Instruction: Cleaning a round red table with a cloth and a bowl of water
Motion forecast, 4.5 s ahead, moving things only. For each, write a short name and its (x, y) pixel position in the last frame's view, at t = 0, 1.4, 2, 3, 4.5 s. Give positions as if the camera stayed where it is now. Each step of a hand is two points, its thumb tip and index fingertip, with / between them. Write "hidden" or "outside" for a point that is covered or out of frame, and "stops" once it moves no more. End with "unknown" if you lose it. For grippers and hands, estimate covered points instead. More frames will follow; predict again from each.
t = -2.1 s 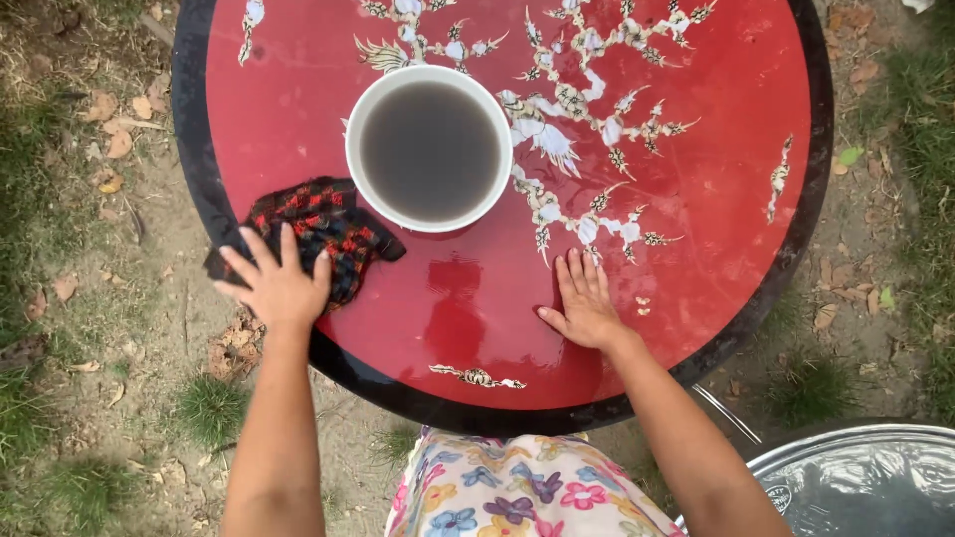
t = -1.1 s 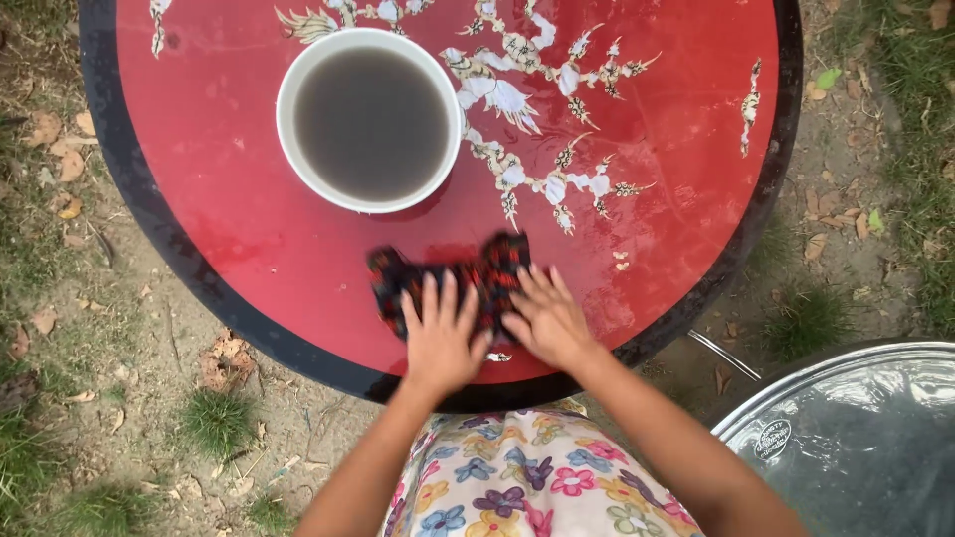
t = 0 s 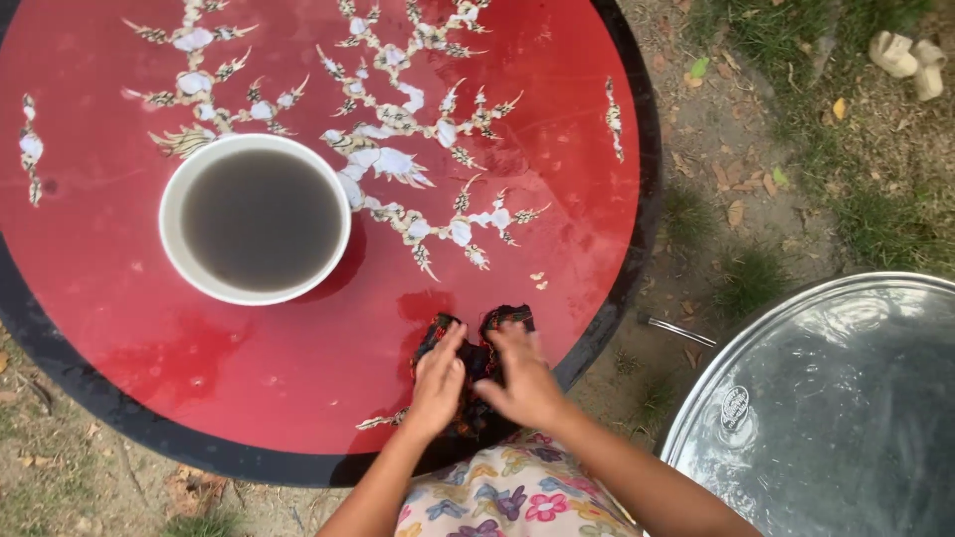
black and red patterned cloth: (475, 365) (509, 111) (345, 24) (512, 69) outside
left hand: (455, 358)/(466, 326) (556, 138)/(549, 109) (379, 12)/outside (522, 108)/(517, 65) (412, 145)/(370, 126)
right hand: (473, 385)/(488, 334) (552, 159)/(549, 143) (558, 150)/(557, 131) (562, 140)/(566, 107) outside

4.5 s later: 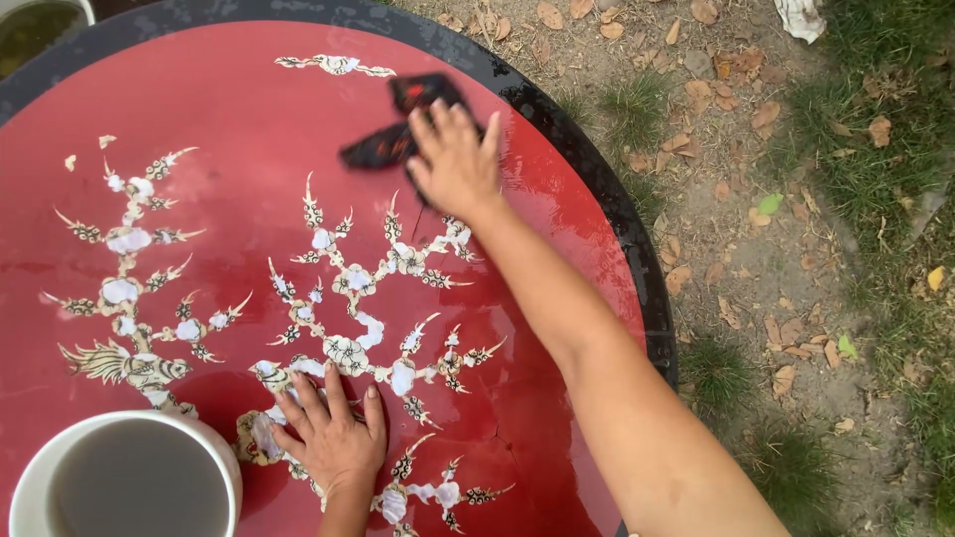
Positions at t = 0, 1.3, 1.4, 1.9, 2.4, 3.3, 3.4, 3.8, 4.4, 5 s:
black and red patterned cloth: (418, 127) (625, 509) (621, 500) (566, 353) (604, 227) (579, 126) (605, 169) (648, 333) (583, 290) (642, 334)
left hand: (372, 393)/(328, 365) (391, 432)/(366, 400) (433, 461)/(415, 422) (461, 477)/(447, 431) (475, 476)/(461, 432) (476, 469)/(461, 428) (476, 467)/(460, 427) (466, 471)/(452, 430) (462, 468)/(447, 421) (398, 524)/(370, 476)
right hand: (407, 160)/(415, 111) (619, 500)/(639, 497) (613, 493)/(648, 486) (505, 402)/(523, 354) (551, 245)/(579, 213) (561, 152)/(580, 121) (587, 177)/(610, 151) (649, 328)/(668, 313) (524, 334)/(534, 297) (598, 347)/(627, 316)

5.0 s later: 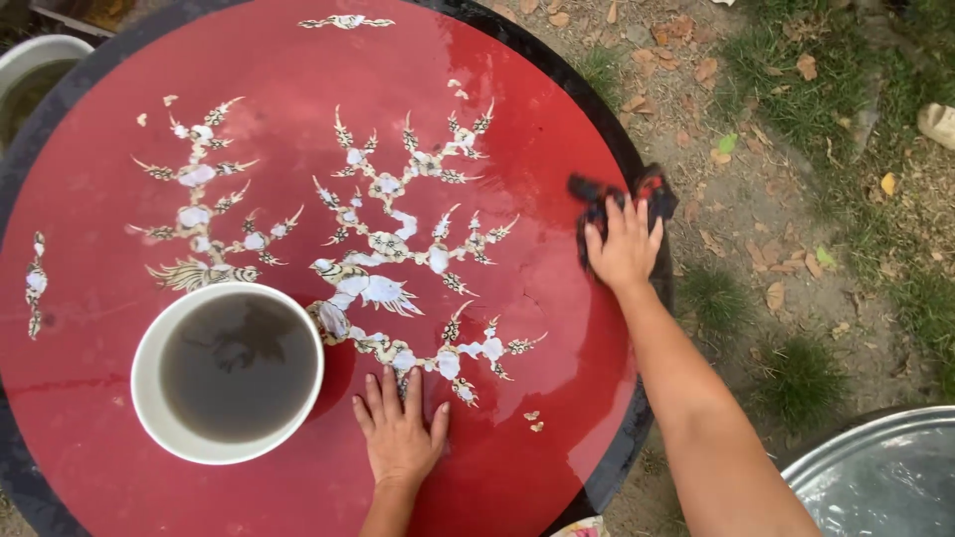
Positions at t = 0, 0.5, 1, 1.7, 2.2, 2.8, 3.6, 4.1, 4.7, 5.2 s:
black and red patterned cloth: (624, 209) (338, 263) (491, 155) (528, 325) (462, 353) (425, 229) (419, 267) (494, 323) (595, 264) (640, 299)
left hand: (445, 407)/(414, 369) (436, 414)/(398, 379) (446, 406)/(408, 370) (449, 416)/(428, 382) (505, 407)/(498, 370) (483, 251)/(476, 224) (486, 295)/(468, 268) (460, 419)/(434, 378) (471, 420)/(440, 379) (473, 421)/(437, 383)
right hand: (590, 228)/(609, 199) (341, 316)/(325, 290) (453, 193)/(463, 162) (507, 368)/(506, 335) (538, 363)/(545, 335) (548, 369)/(558, 338) (552, 373)/(567, 337) (514, 328)/(539, 297) (596, 284)/(609, 257) (636, 302)/(661, 293)

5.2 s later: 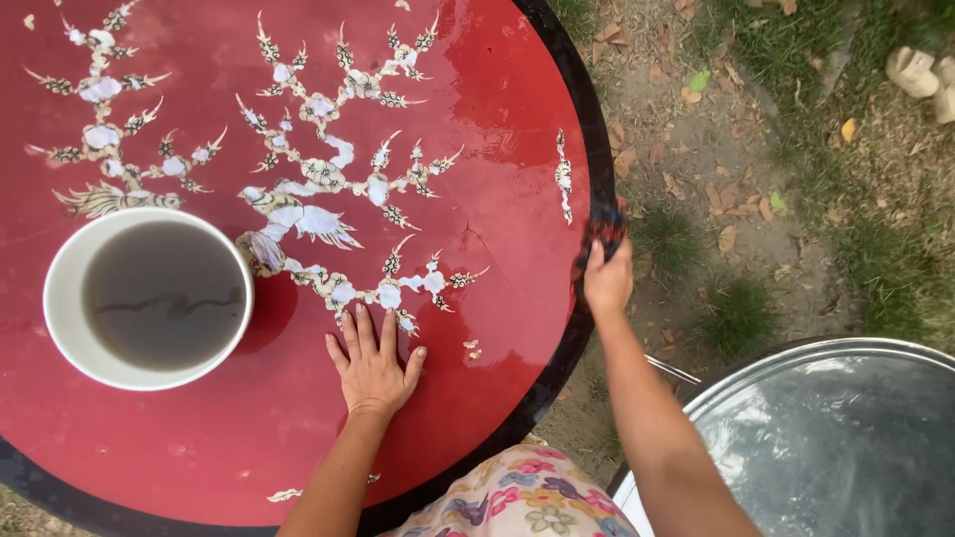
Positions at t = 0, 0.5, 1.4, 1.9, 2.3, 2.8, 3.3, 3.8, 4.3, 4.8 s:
black and red patterned cloth: (601, 242) (570, 369) (515, 335) (415, 436) (505, 286) (387, 469) (378, 303) (292, 492) (89, 397) (78, 426)
left hand: (424, 350)/(390, 311) (408, 364)/(387, 331) (330, 496)/(275, 458) (343, 520)/(277, 470) outside/(282, 474) outside/(266, 484) outside/(263, 488) (329, 525)/(323, 467) (147, 392)/(141, 352) (129, 442)/(91, 421)
right hand: (597, 244)/(623, 237) (563, 358)/(591, 352) (511, 366)/(522, 329) (431, 490)/(414, 460) (474, 308)/(496, 275) (411, 514)/(388, 490) (346, 348)/(362, 303) (387, 467)/(391, 413) (379, 459)/(409, 380) (368, 463)/(412, 384)

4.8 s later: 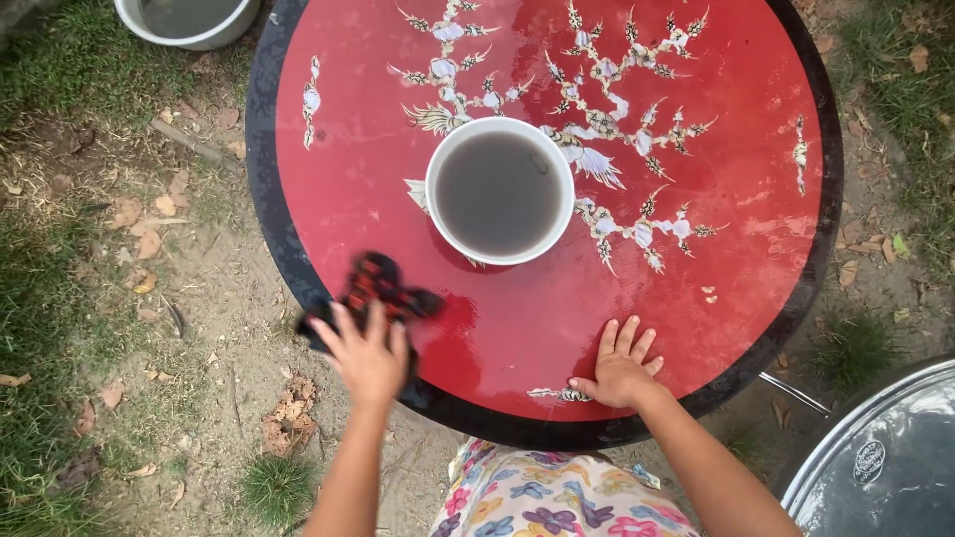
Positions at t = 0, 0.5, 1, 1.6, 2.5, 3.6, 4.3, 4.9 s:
black and red patterned cloth: (369, 306) (335, 301) (330, 290) (477, 329) (499, 357) (383, 255) (368, 192) (352, 98)
white bowl of murky water: (500, 191) (500, 191) (500, 191) (500, 191) (500, 191) (500, 191) (500, 191) (523, 159)
left hand: (398, 328)/(379, 303) (349, 313)/(323, 295) (336, 286)/(321, 270) (505, 363)/(497, 329) (538, 416)/(540, 378) (425, 272)/(397, 243) (406, 209)/(400, 186) (390, 118)/(383, 97)
right hand: (572, 386)/(615, 325) (573, 380)/(618, 320) (575, 379)/(618, 320) (571, 378)/(615, 317) (574, 380)/(618, 319) (596, 376)/(617, 322) (540, 336)/(577, 305) (535, 225)/(552, 233)

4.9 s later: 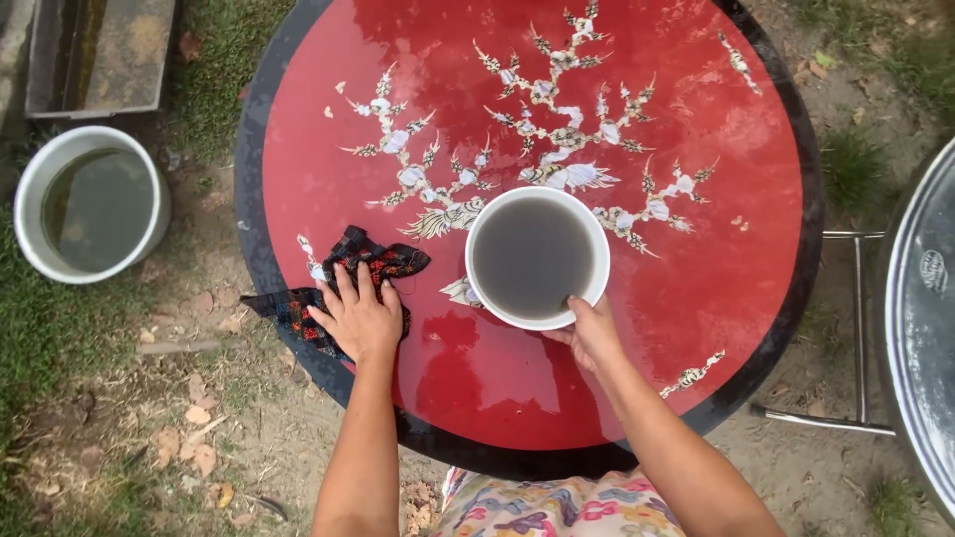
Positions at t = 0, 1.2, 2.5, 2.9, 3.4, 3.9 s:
black and red patterned cloth: (340, 288) (603, 294) (539, 220) (583, 156) (610, 110) (404, 171)
white bowl of murky water: (537, 258) (766, 271) (761, 264) stops
left hand: (385, 282)/(362, 265) (623, 339)/(631, 319) (439, 289)/(404, 265) (448, 290)/(405, 266) (446, 293)/(401, 267) (446, 296)/(397, 270)
right hand: (572, 295)/(583, 285) (772, 320)/(777, 318) (526, 259)/(524, 233) (533, 173)/(557, 153) (587, 127)/(601, 125) (406, 205)/(396, 190)

